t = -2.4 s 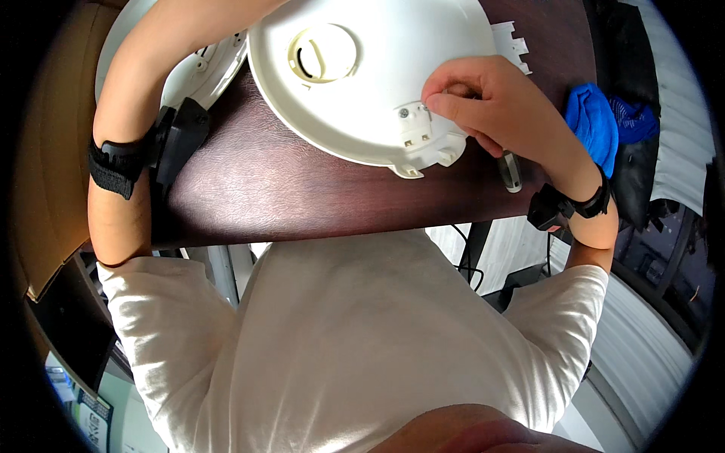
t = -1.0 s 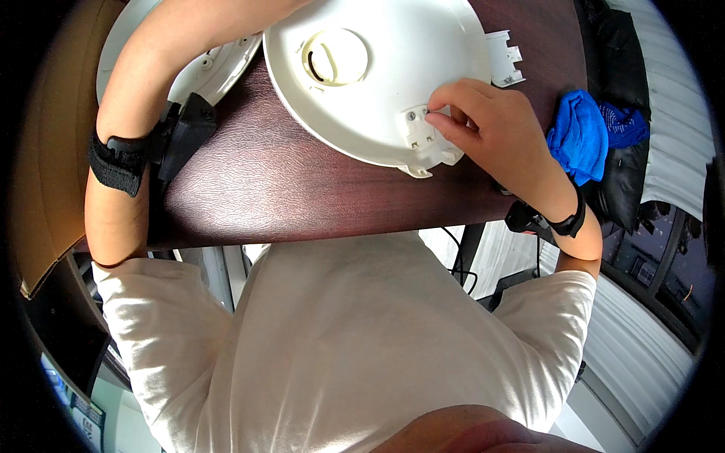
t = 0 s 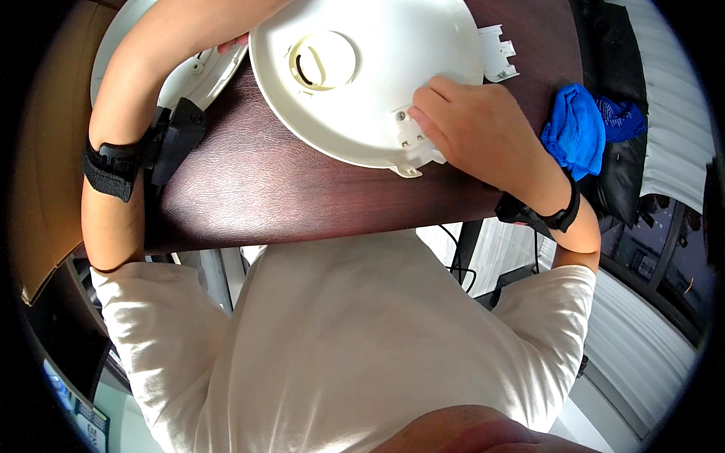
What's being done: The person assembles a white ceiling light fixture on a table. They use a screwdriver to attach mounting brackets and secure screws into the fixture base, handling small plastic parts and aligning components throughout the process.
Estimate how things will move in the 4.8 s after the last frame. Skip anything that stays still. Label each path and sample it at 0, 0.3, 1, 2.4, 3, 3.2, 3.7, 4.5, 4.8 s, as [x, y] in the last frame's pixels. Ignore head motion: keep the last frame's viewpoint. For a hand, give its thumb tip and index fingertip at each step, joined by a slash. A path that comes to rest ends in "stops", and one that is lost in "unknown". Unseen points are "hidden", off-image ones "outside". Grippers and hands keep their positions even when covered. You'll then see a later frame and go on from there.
small silver screw: [421, 110] [423, 109] [425, 111] [414, 124] [417, 124] [419, 124] [403, 123] stops
small silver screw: hidden hidden hidden [508, 76] [507, 81] [490, 63] outside outside outside
left hand: outside outside outside outside/[298, 1] outside outside outside outside outside
right hand: [412, 119]/[428, 112] [424, 116]/[439, 107] [429, 114]/[436, 110] [512, 78]/[512, 69] [513, 83]/[513, 76] [519, 64]/[520, 64] outside/[406, 7] outside outside

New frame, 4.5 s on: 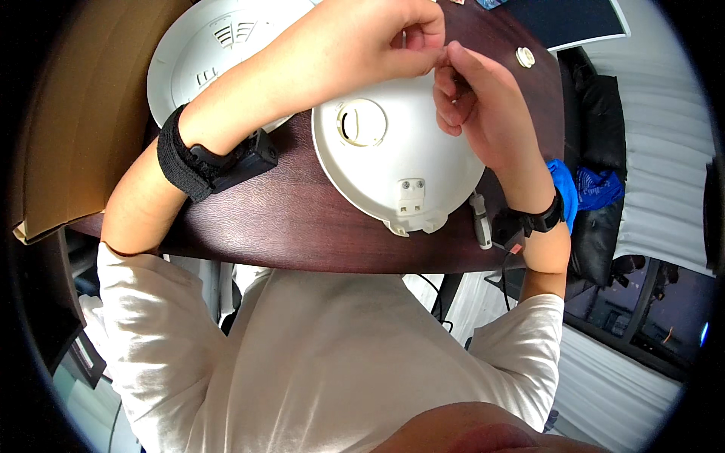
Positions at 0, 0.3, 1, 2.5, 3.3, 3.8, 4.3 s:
small silver screw: [445, 48] [430, 55] hidden hidden hidden [424, 71] hidden
left hand: [433, 59]/[425, 55] [424, 44]/[418, 34] [380, 39]/[379, 39] [375, 37]/[383, 40] stops
right hand: [452, 48]/[443, 80] [438, 58]/[438, 78] [428, 71]/[432, 69] [423, 66]/[436, 68] [420, 66]/[435, 70] [431, 75]/[435, 68] [423, 71]/[436, 72]

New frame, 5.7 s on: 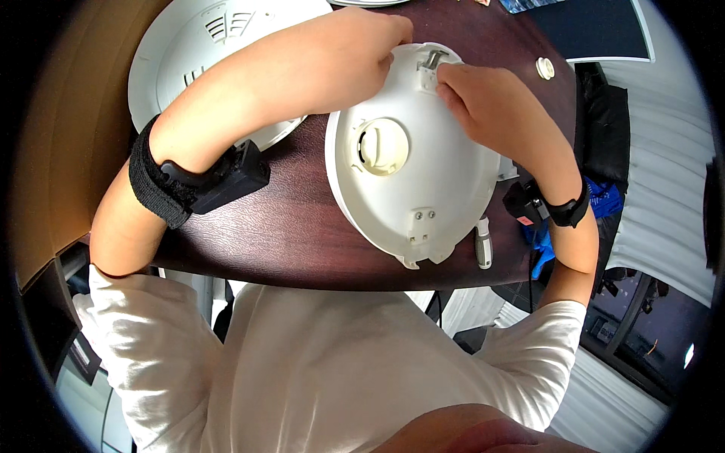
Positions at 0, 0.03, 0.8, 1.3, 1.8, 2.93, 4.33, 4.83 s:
round white plastic fixture base: [412, 153] [412, 153] [392, 185] [391, 185] [406, 189] [406, 189] [399, 194] [400, 194]
small silver screw: [432, 214] [431, 214] [397, 258] [396, 257] [408, 256] stops
small silver screw: hidden hidden [435, 130] [433, 132] [449, 134] [449, 134] hidden hidden
left hand: [391, 53]/[406, 44] [390, 54]/[406, 43] [378, 82]/[400, 80] [380, 85]/[402, 79] [431, 105]/[464, 73] [445, 112]/[444, 100] [408, 95]/[401, 90] [408, 92]/[399, 90]
right hand: [440, 84]/[450, 87] [439, 84]/[450, 88] [534, 169]/[536, 165] [505, 178]/[508, 177] [476, 119]/[460, 116] [457, 115]/[440, 119] [442, 148]/[448, 144] [436, 142]/[443, 142]

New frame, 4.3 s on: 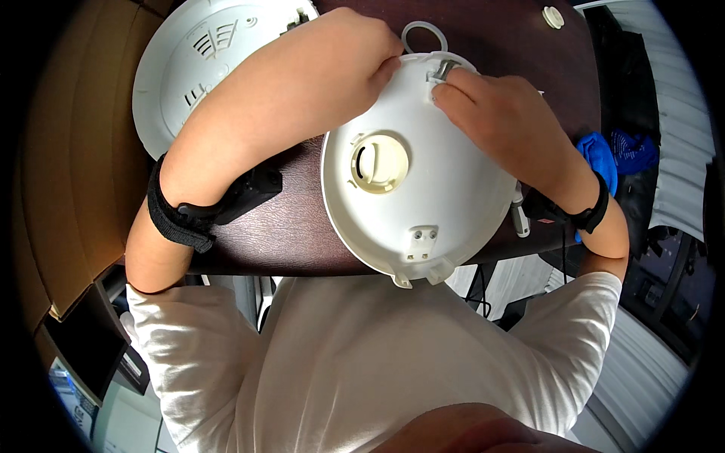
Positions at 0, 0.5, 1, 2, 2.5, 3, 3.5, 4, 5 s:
round white plastic fixture base: [417, 168] [418, 167] [419, 168] [420, 169] [420, 169] [387, 160] [426, 165] [522, 141] [465, 96]
gray-handled screwdriver: [520, 215] [520, 215] [520, 215] [520, 215] [520, 215] [506, 189] [562, 219] [674, 281] [640, 171]
small silver screw: [433, 234] [434, 234] [433, 235] [435, 234] [436, 238] [409, 227] [445, 259] hidden hidden
small silver screw: hidden hidden hidden hidden [445, 102] [400, 89] [469, 94] [591, 1] [540, 16]
small silver screw: hidden hidden hidden hidden [431, 100] [385, 89] [450, 91] outside [511, 4]
left hand: [401, 65]/[396, 61] [401, 62]/[394, 62] [399, 66]/[392, 65] [396, 67]/[390, 65] [387, 70]/[383, 63] [354, 79]/[334, 71] [409, 69]/[397, 58] unknown
right hand: [454, 114]/[459, 109] [447, 109]/[454, 107] [446, 107]/[453, 100] [440, 105]/[443, 99] [542, 129]/[548, 128] [492, 205]/[510, 181] [549, 230]/[556, 210] [634, 240]/[653, 217] [614, 168]/[644, 145]

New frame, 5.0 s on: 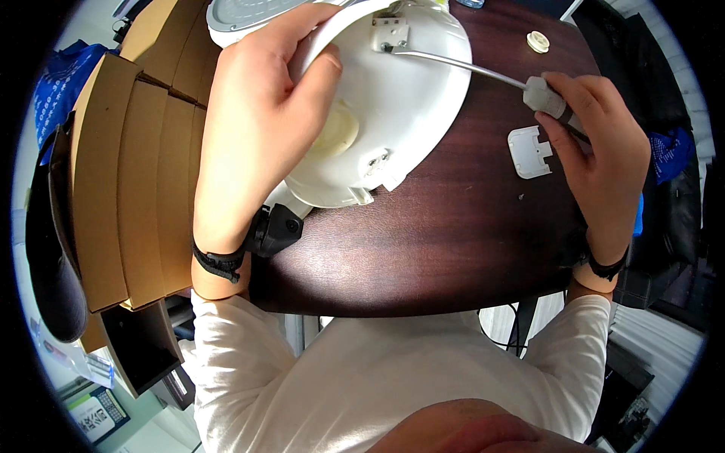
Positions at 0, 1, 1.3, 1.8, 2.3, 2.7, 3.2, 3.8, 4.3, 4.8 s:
gray-handled screwdriver: [526, 88] [510, 116] [515, 109] [519, 104] [504, 128] [479, 155] [512, 113] [511, 115] [515, 113] [499, 149]
left hand: [324, 50]/[331, 19] [318, 57]/[341, 18] [317, 58]/[339, 18] [323, 58]/[346, 16] [334, 72]/[359, 19] [323, 65]/[341, 22] [321, 58]/[342, 16] [323, 57]/[346, 16] [326, 59]/[348, 17] [324, 74]/[346, 27]
right hand: [547, 114]/[552, 77] [521, 147]/[522, 119] [528, 141]/[534, 102] [531, 134]/[535, 96] [511, 155]/[516, 127] [493, 161]/[461, 185] [521, 139]/[529, 108] [519, 141]/[528, 113] [524, 138]/[530, 108] [510, 157]/[492, 188]

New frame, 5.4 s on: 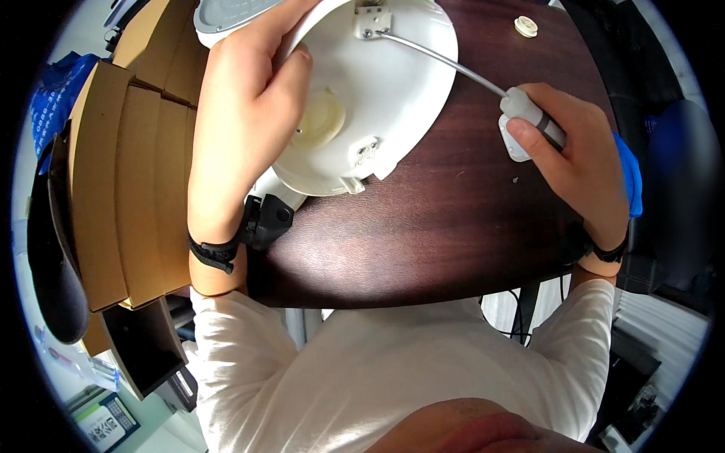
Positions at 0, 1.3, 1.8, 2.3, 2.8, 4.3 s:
round white plastic fixture base: [365, 91] [370, 94] [372, 95] [389, 104] [389, 107] [397, 119]
gray-handled screwdriver: [502, 95] [511, 91] [514, 93] [538, 115] [547, 110] [507, 127]
small silver screw: [368, 33] [375, 38] [379, 40] [402, 55] [403, 55] [410, 52]
left hand: [292, 49]/[313, 5] [300, 52]/[324, 4] [303, 54]/[329, 7] [329, 94]/[364, 16] [334, 113]/[364, 22] [352, 124]/[396, 21]
right hand: [509, 125]/[513, 99] [525, 122]/[531, 82] [527, 125]/[533, 84] [548, 145]/[562, 107] [559, 146]/[573, 103] [523, 141]/[503, 164]

